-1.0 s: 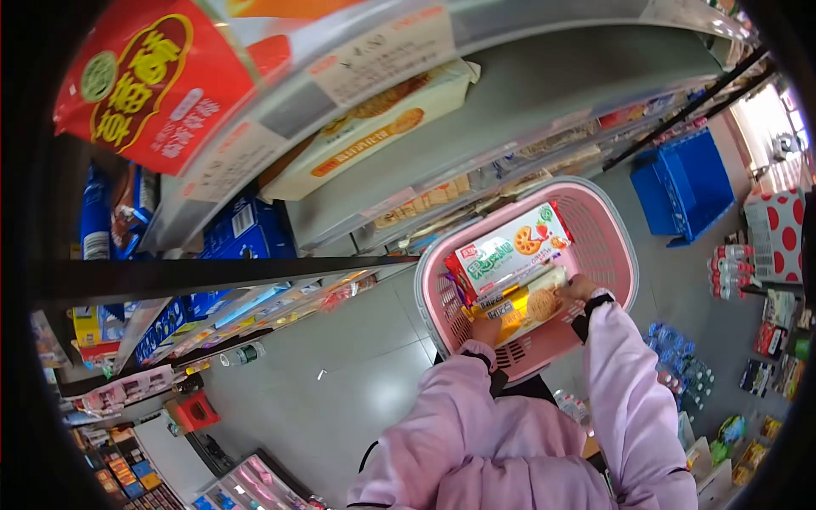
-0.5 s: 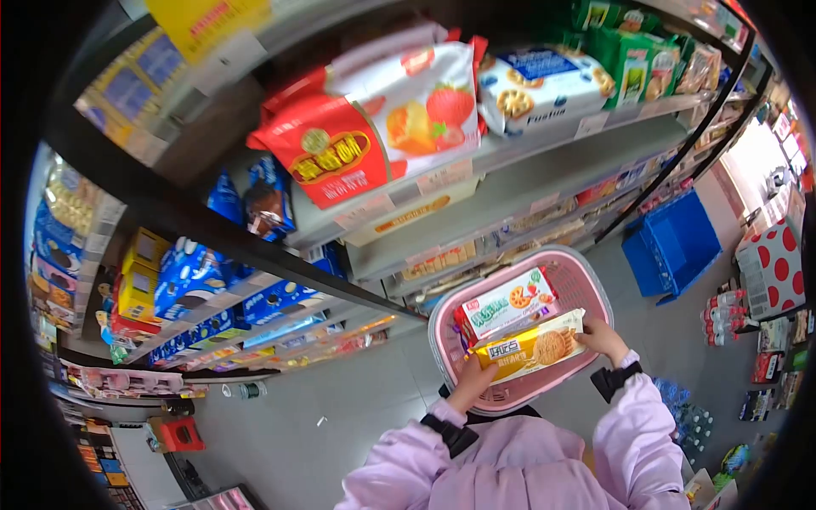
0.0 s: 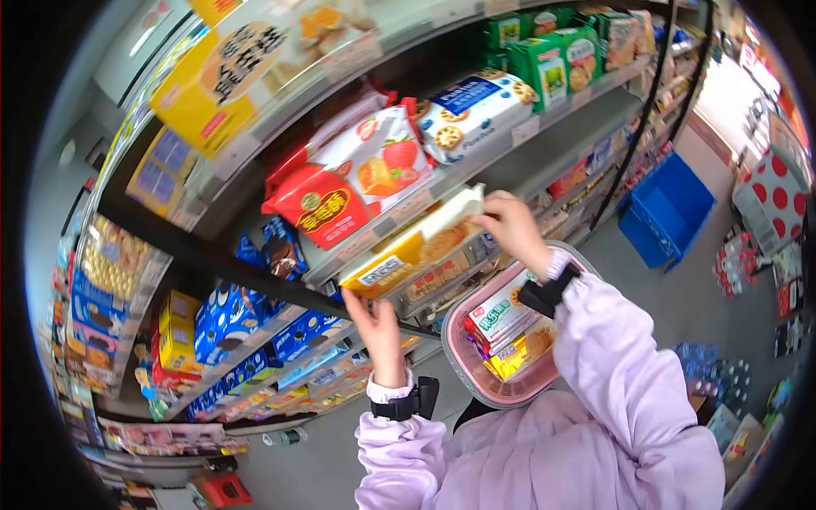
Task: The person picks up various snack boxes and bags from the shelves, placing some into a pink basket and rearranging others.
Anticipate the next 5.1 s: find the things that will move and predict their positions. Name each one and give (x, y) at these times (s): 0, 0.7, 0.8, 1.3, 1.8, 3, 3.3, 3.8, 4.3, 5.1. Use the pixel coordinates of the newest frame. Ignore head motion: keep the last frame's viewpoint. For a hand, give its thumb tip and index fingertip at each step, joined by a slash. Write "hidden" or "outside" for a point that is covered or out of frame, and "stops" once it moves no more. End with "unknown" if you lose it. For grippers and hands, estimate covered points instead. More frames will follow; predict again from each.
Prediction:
gold and cream biscuit pack: (523, 349) (523, 349) (523, 349) (528, 353) (536, 350) (513, 168) (501, 178) stops
left hand: (386, 302)/(348, 281) (411, 318)/(374, 298) (447, 338)/(432, 314) (505, 362)/(503, 363) (518, 355)/(516, 351) (498, 195)/(481, 175) (499, 214)/(477, 192) (486, 327)/(485, 315) (486, 323)/(491, 323) (484, 328)/(493, 323)
right hand: (478, 221)/(482, 215) (501, 239)/(495, 219) (528, 259)/(523, 247) (549, 340)/(547, 335) (558, 329)/(558, 326) (557, 142)/(549, 124) (547, 151)/(548, 142) (551, 259)/(549, 252) (535, 287)/(541, 291) (548, 295)/(553, 294)

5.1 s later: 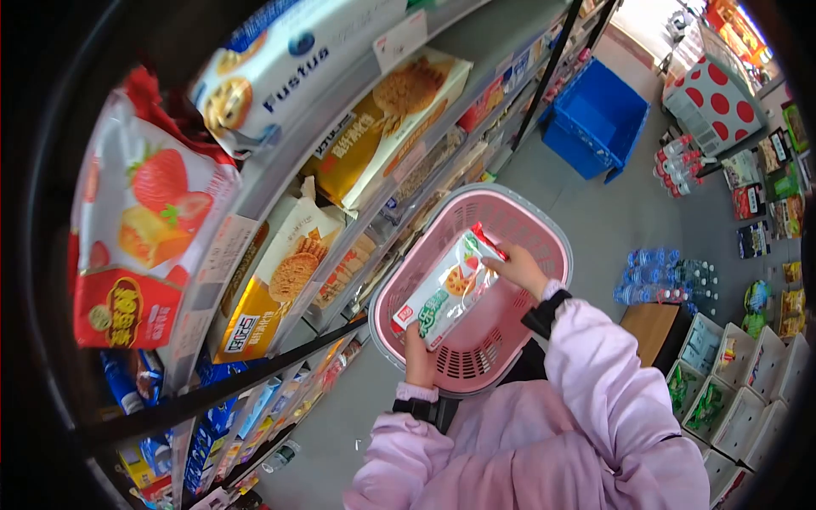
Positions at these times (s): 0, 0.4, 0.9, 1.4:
white and red strawberry cookie pack: (446, 286) (508, 297) (578, 263) (578, 133)
left hand: (417, 321)/(426, 309) (501, 366)/(495, 346) (598, 340)/(576, 316) (611, 166)/(584, 145)
right hand: (486, 261)/(492, 255) (598, 278)/(592, 257) (682, 248)/(673, 230) (673, 121)/(663, 118)

